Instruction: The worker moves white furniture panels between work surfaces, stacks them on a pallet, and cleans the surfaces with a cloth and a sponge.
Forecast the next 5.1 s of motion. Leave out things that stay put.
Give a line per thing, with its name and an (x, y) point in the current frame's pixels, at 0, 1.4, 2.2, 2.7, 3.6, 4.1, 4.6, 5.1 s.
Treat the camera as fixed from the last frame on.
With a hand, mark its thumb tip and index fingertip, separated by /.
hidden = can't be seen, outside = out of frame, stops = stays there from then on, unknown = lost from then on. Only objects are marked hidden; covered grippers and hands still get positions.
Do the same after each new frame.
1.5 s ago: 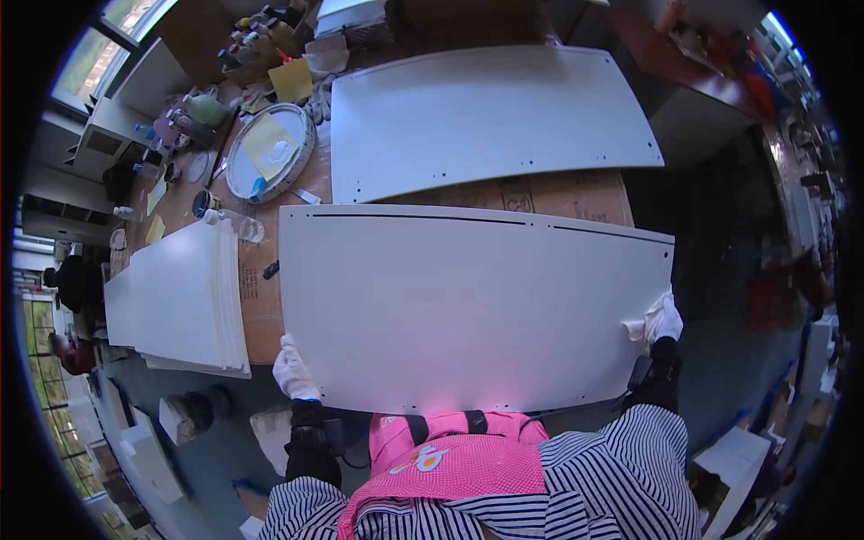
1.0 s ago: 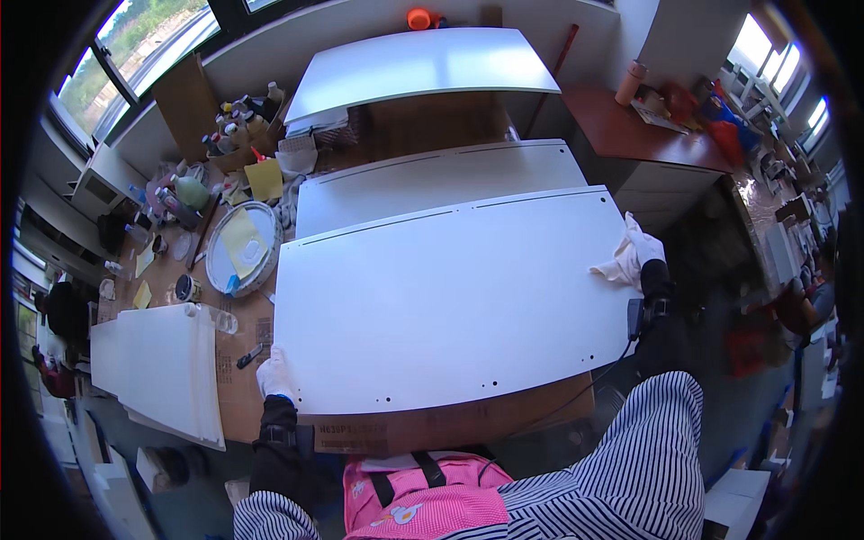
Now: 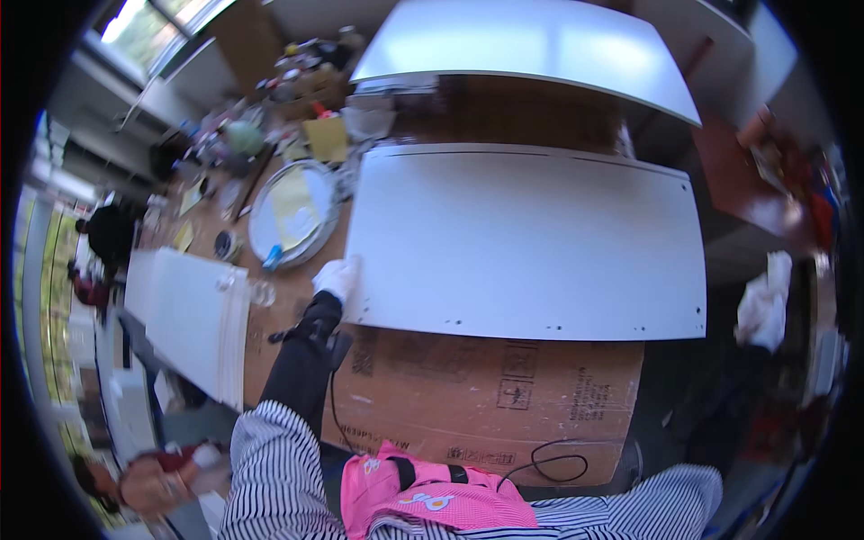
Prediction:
white grooved furniture panel: (529, 240) (454, 263) (522, 243) (521, 254) (492, 356) (525, 359) (513, 429) (538, 413)
white cleaning cloth: (764, 302) (264, 343) (255, 343) stops
left hand: (356, 257)/(349, 271) (297, 337)/(297, 321) (333, 267)/(327, 262) (327, 264)/(330, 262) (317, 319)/(320, 334) (257, 344)/(256, 335) (264, 365)/(267, 348) (287, 326)/(292, 308)
right hand: (752, 267)/(772, 251) (725, 455)/(726, 446) (681, 283)/(683, 294) (680, 313)/(682, 316) (679, 354)/(675, 361) (755, 363)/(745, 348) (742, 384)/(734, 362) (712, 378)/(702, 351)

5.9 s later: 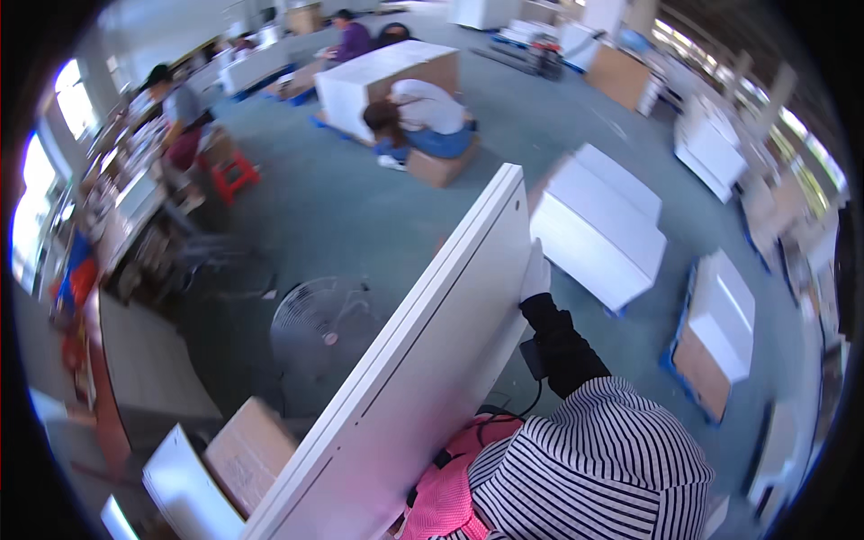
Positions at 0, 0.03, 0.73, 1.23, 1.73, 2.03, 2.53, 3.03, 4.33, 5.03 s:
white grooved furniture panel: (412, 391) (420, 379) (509, 252) (527, 181) (548, 151) (556, 142) (576, 140) (569, 135) (592, 186) (601, 199)
left hand: (228, 484)/(226, 473) (225, 470)/(224, 459) (378, 181)/(374, 188) (454, 93)/(452, 107) (506, 64)/(500, 80) (509, 65)/(502, 78) (530, 73)/(527, 86) (536, 83)/(528, 92) (552, 135)/(545, 142) (575, 160)/(572, 162)
right hand: (532, 244)/(511, 265) (554, 248)/(530, 265) (656, 302)/(659, 301) (646, 262)/(631, 281) (624, 212)/(611, 229) (631, 187)/(622, 204) (647, 163)/(642, 180) (631, 162)/(621, 173) (627, 193)/(635, 195) (600, 178)/(612, 187)

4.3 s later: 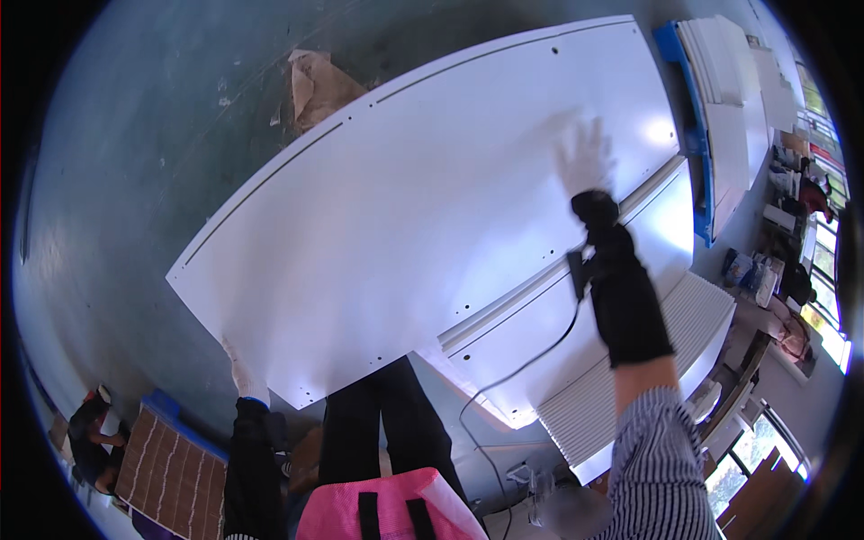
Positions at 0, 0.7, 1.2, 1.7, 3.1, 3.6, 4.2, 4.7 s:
white grooved furniture panel: (425, 209) (477, 190) (524, 173) (557, 150) (564, 159) (589, 152) (504, 187) (539, 134)
left hand: (224, 338)/(239, 330) (358, 313)/(357, 314) (394, 292)/(378, 296) (423, 276)/(408, 281) (365, 191)/(342, 182) (361, 189)/(361, 178) (324, 173)/(313, 160) (253, 273)/(244, 265)
right hand: (555, 146)/(577, 120) (461, 232)/(507, 193) (334, 154)/(339, 109) (307, 183)/(303, 158) (332, 143)/(322, 136) (306, 169)/(310, 159) (346, 360)/(365, 348) (451, 477)/(451, 475)

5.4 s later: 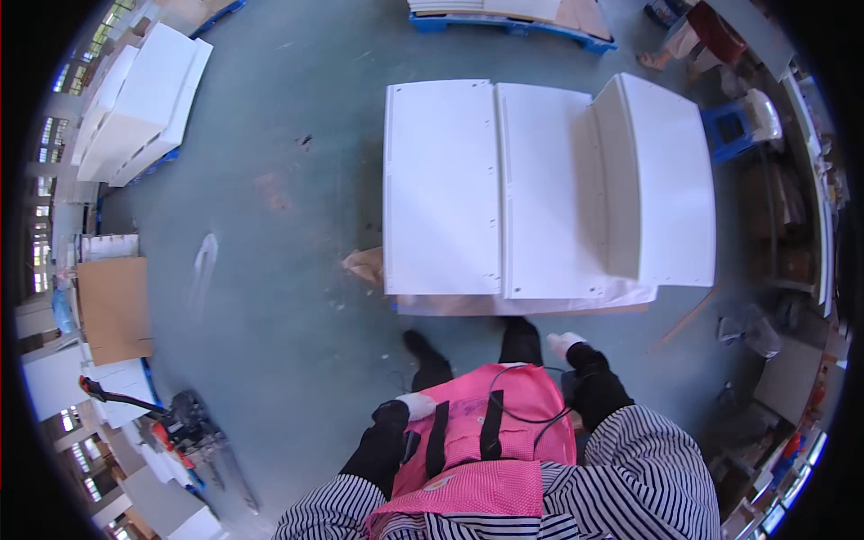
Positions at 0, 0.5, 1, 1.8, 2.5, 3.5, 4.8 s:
white grooved furniture panel: (440, 186) (440, 186) (440, 175) (443, 174) (453, 220) hidden hidden
left hand: (431, 410)/(431, 409) (307, 272)/(307, 274) (379, 128)/(375, 145) (384, 115)/(387, 126) (382, 204)/(379, 222) (374, 326)/(369, 326) (532, 369)/(519, 357)
right hand: (544, 336)/(552, 348) (456, 330)/(462, 335) (478, 319)/(467, 321) (481, 307)/(475, 304) (424, 313)/(421, 317) (372, 414)/(366, 408) (551, 454)/(542, 453)

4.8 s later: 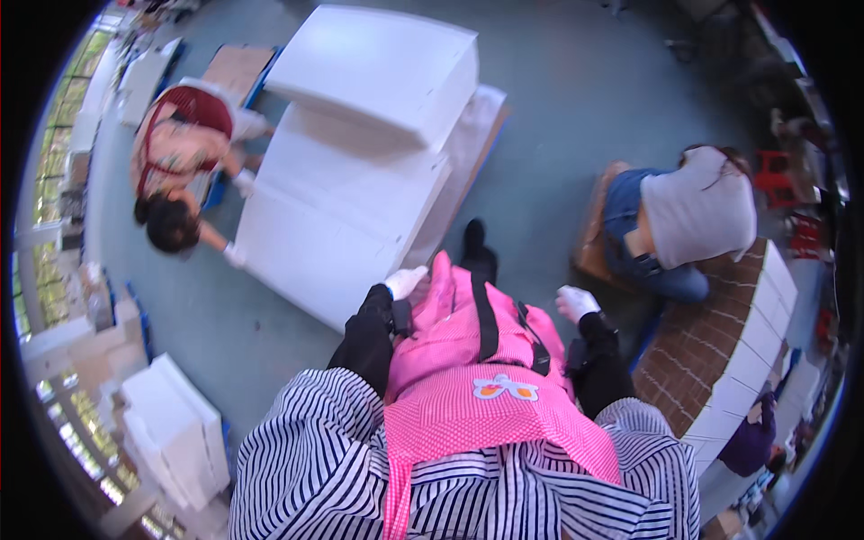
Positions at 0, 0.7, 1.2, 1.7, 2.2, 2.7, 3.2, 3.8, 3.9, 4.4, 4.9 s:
long brown cardboard strip: hidden (538, 36) (538, 36) (538, 36) (538, 36) (532, 37) outside (370, 30) (355, 90) (307, 185) (289, 212)
left hand: (414, 275)/(411, 277) (442, 110)/(446, 116) (494, 32)/(495, 36) (511, 31)/(513, 39) (541, 42)/(522, 43) (533, 42)/(519, 46) (539, 52)/(533, 64) (523, 173)/(524, 175) (527, 219)/(529, 221) (479, 316)/(484, 311) (364, 307)/(374, 301)
right hand: (555, 283)/(551, 291) (611, 180)/(602, 189) (632, 37)/(637, 54) (577, 9)/(581, 15) (550, 62)/(556, 61) (535, 57)/(540, 58) outside (353, 31)/(364, 45) (334, 87)/(343, 102) (291, 181)/(304, 195) (282, 205)/(293, 214)

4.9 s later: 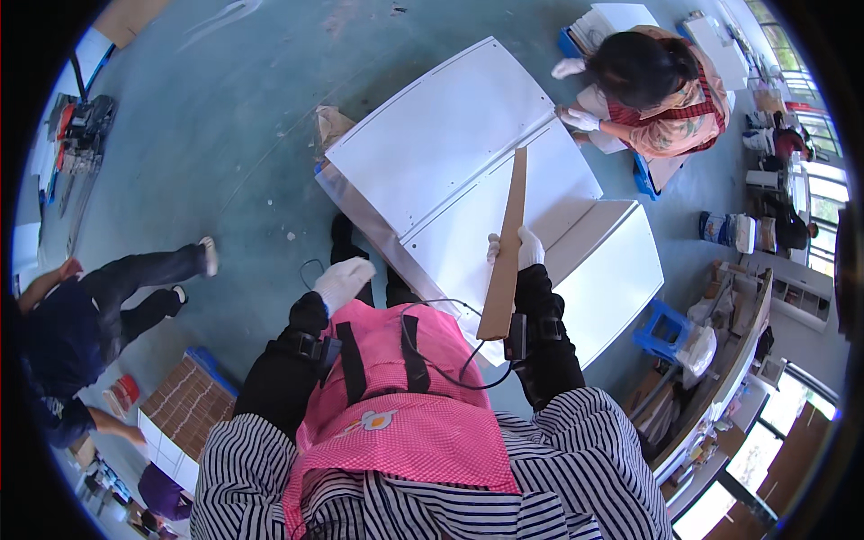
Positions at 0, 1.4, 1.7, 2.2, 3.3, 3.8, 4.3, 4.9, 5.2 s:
long brown cardboard strip: (509, 246) (501, 195) (516, 199) (520, 183) (516, 193) (559, 171) (571, 152) stops
left hand: (368, 271)/(369, 273) (490, 218)/(496, 237) (510, 218)/(520, 232) (518, 193)/(528, 209) (523, 215)/(527, 225) (574, 174)/(571, 179) (332, 213)/(341, 199) (293, 232)/(304, 238) (281, 240)/(291, 245)
right hand: (519, 228)/(503, 230) (513, 190)/(495, 197) (528, 192)/(511, 197) (531, 170)/(516, 178) (523, 183)/(501, 195) (535, 179)/(530, 179) (548, 146)/(558, 148) stops

